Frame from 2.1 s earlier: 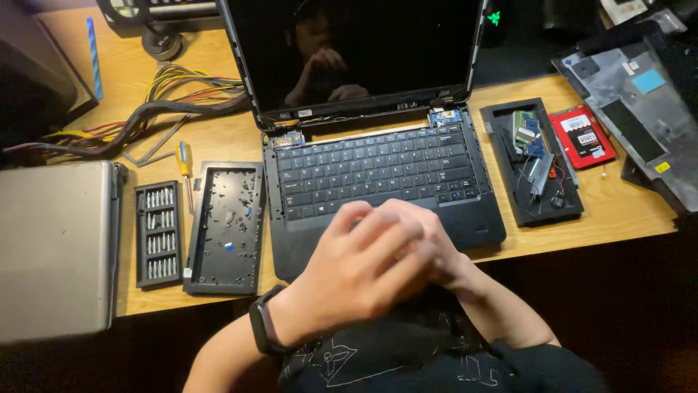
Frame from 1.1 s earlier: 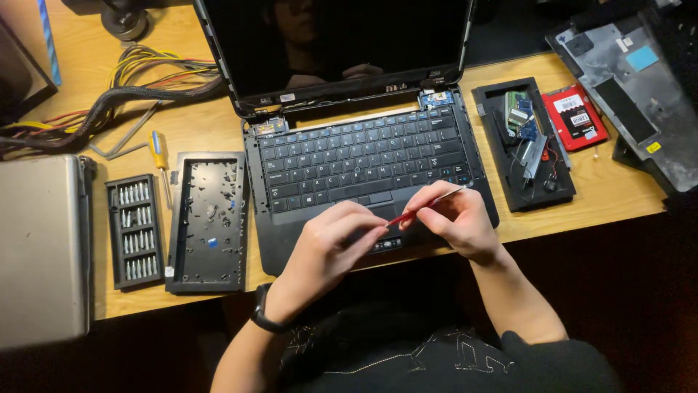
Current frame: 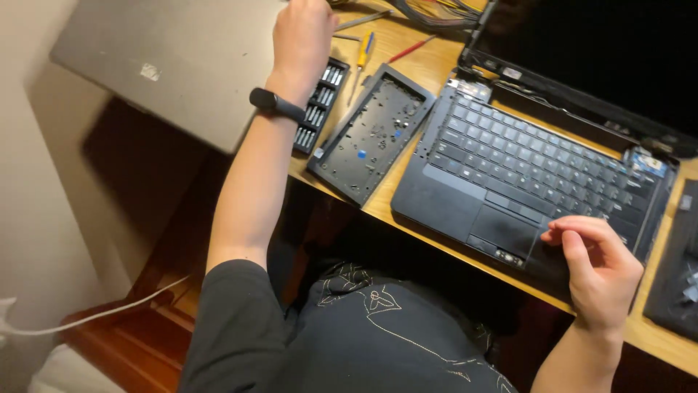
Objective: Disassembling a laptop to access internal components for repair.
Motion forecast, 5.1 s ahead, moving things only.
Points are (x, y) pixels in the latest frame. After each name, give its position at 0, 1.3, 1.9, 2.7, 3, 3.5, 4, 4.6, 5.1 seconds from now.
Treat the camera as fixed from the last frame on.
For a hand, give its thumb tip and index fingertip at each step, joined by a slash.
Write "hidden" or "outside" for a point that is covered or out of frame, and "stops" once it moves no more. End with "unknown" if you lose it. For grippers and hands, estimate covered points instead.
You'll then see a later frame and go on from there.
silver precision screwdriver: outside outside outside (637, 257) (587, 253) (595, 248) (609, 274) (612, 275) (610, 280)
small screwdriver bit: hidden hidden hidden hidden hidden (533, 218) (538, 232) (537, 235) (537, 239)
left hand: (335, 21)/(324, 23) (337, 109)/(323, 93) (562, 282)/(589, 273) (549, 218)/(565, 206) (523, 218)/(525, 219) (523, 208)/(532, 209) (527, 234)/(535, 229) (529, 237)/(534, 233) (529, 233)/(542, 226)
right hand: (567, 230)/(561, 227) outside outside (605, 270)/(612, 264) (554, 259)/(560, 242) (551, 247)/(557, 232) (543, 244)/(552, 240) stops

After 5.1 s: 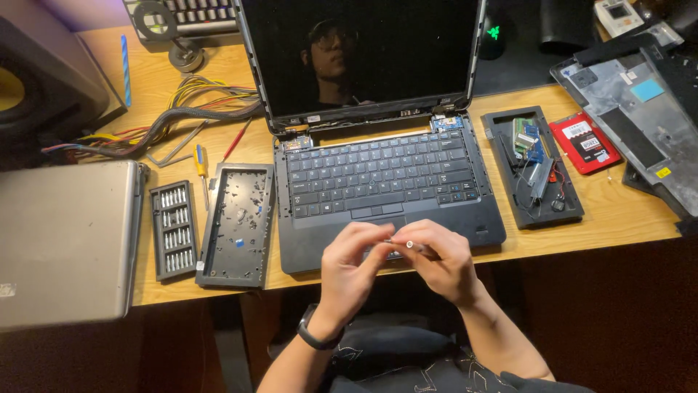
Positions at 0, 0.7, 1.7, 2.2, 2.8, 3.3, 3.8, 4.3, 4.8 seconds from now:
silver precision screwdriver: (421, 249) (394, 248) (394, 250) (401, 246) (403, 246) (409, 242) (434, 225) (480, 84) (480, 90)
small screwdriver bit: (389, 241) (378, 242) (365, 241) (368, 240) (367, 240) (372, 239) (395, 233) (453, 118) (454, 121)
left hand: (382, 241)/(387, 230) (372, 244)/(371, 237) (361, 240)/(365, 237) (363, 238)/(367, 236) (353, 236)/(360, 238) (370, 237)/(375, 235) (389, 245)/(390, 225) (400, 242)/(401, 214) (400, 242)/(401, 213)
right hand: (401, 244)/(405, 238) (391, 252)/(385, 239) (393, 258)/(395, 236) (402, 248)/(406, 236) (412, 240)/(406, 242) (407, 249)/(404, 237) (423, 227)/(418, 223) (471, 84)/(471, 91) (470, 87)/(471, 92)

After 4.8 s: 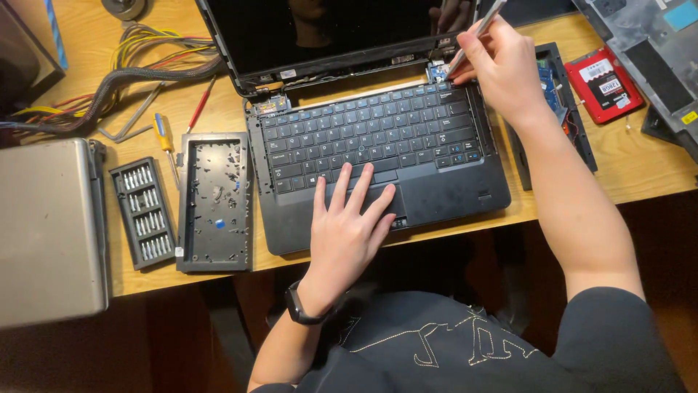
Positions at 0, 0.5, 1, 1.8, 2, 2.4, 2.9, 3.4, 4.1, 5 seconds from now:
silver precision screwdriver: (476, 36) (477, 34) (464, 29) (470, 33) (463, 30) (468, 39) (456, 43) (456, 45) (462, 39) (465, 49)
left hand: (391, 217)/(391, 186) (392, 215)/(392, 185) (419, 189)/(409, 166) (439, 135)/(443, 105) (438, 136)/(442, 107) (436, 136)/(440, 108) (435, 135)/(437, 107) (433, 134)/(434, 108) (435, 137)/(438, 106) (436, 138)/(439, 106)
right hand: (464, 33)/(465, 40) (461, 44)/(470, 37) (448, 45)/(459, 37) (459, 48)/(458, 41) (448, 41)/(453, 43) (458, 45)/(470, 30) (445, 44)/(453, 20) (452, 38)/(451, 13) (455, 37)/(459, 9) (455, 44)/(461, 21)

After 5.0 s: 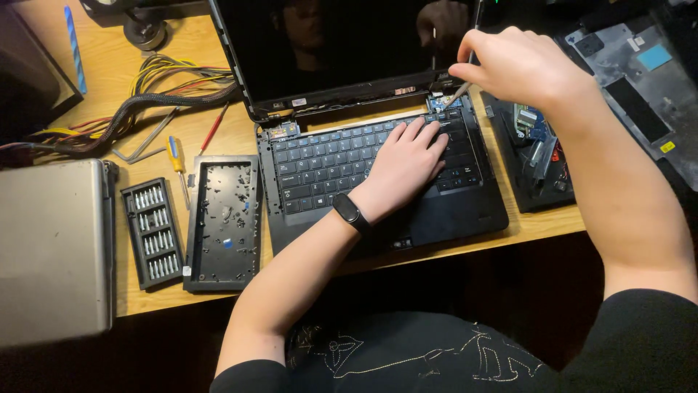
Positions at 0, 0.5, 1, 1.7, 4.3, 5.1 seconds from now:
silver precision screwdriver: (466, 85) (470, 86) (492, 82) (511, 108) hidden (414, 175)
small screwdriver bit: (446, 106) (448, 106) (443, 99) (460, 103) hidden (366, 153)
left hand: (440, 166)/(443, 136) (440, 165)/(442, 135) (429, 132)/(427, 126) (423, 110)/(429, 110) (384, 208)/(378, 201) (345, 227)/(342, 218)
right hand: (456, 81)/(461, 61) (469, 86)/(467, 78) (484, 84)/(482, 80) (503, 118)/(503, 106) unknown

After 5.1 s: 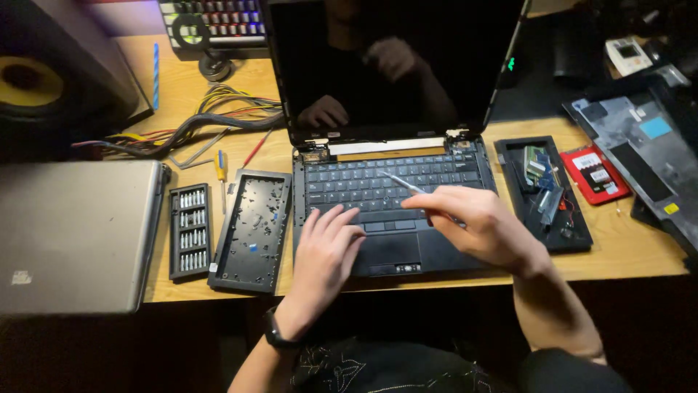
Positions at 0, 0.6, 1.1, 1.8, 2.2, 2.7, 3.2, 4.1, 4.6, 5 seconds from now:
silver precision screwdriver: (428, 198) (432, 201) (430, 206) (429, 210) (431, 210) (436, 207) (442, 209) (337, 155) (332, 158) (330, 159)
small screwdriver bit: (386, 174) (407, 174) (408, 180) (407, 184) (408, 185) (414, 179) (419, 177) (325, 175) (322, 179) (321, 180)
left hand: (359, 241)/(357, 232) (256, 219)/(251, 215) (253, 216)/(248, 215) (255, 216)/(248, 214) (263, 213)/(259, 209) (263, 209)/(260, 206) (307, 211)/(302, 196) (372, 240)/(360, 208) (374, 246)/(362, 211) unknown
right hand: (434, 224)/(410, 206) (428, 218)/(418, 202) (426, 221)/(416, 207) (426, 222)/(417, 210) (429, 222)/(420, 209) (430, 223)/(423, 206) (432, 223)/(427, 204) (337, 153)/(338, 149) (334, 158)/(334, 155) (331, 161)/(329, 155)

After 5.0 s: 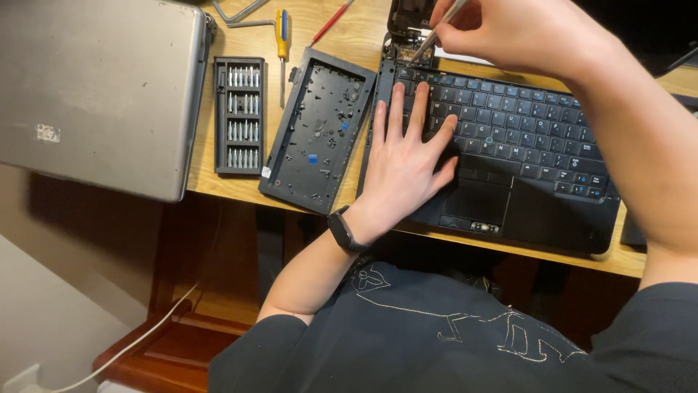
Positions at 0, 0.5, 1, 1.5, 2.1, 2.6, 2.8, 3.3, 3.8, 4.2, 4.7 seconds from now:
silver precision screwdriver: (440, 28) (428, 27) (419, 44) (416, 37) (416, 42) (416, 42) (413, 47) hidden hidden hidden hidden
right hand: (440, 33)/(438, 21) (429, 28)/(431, 18) (415, 27)/(421, 16) (417, 30)/(411, 12) (401, 36)/(414, 11) (418, 31)/(407, 3) (395, 33)/outside (396, 38)/outside (386, 22)/outside (405, 29)/outside (396, 42)/outside

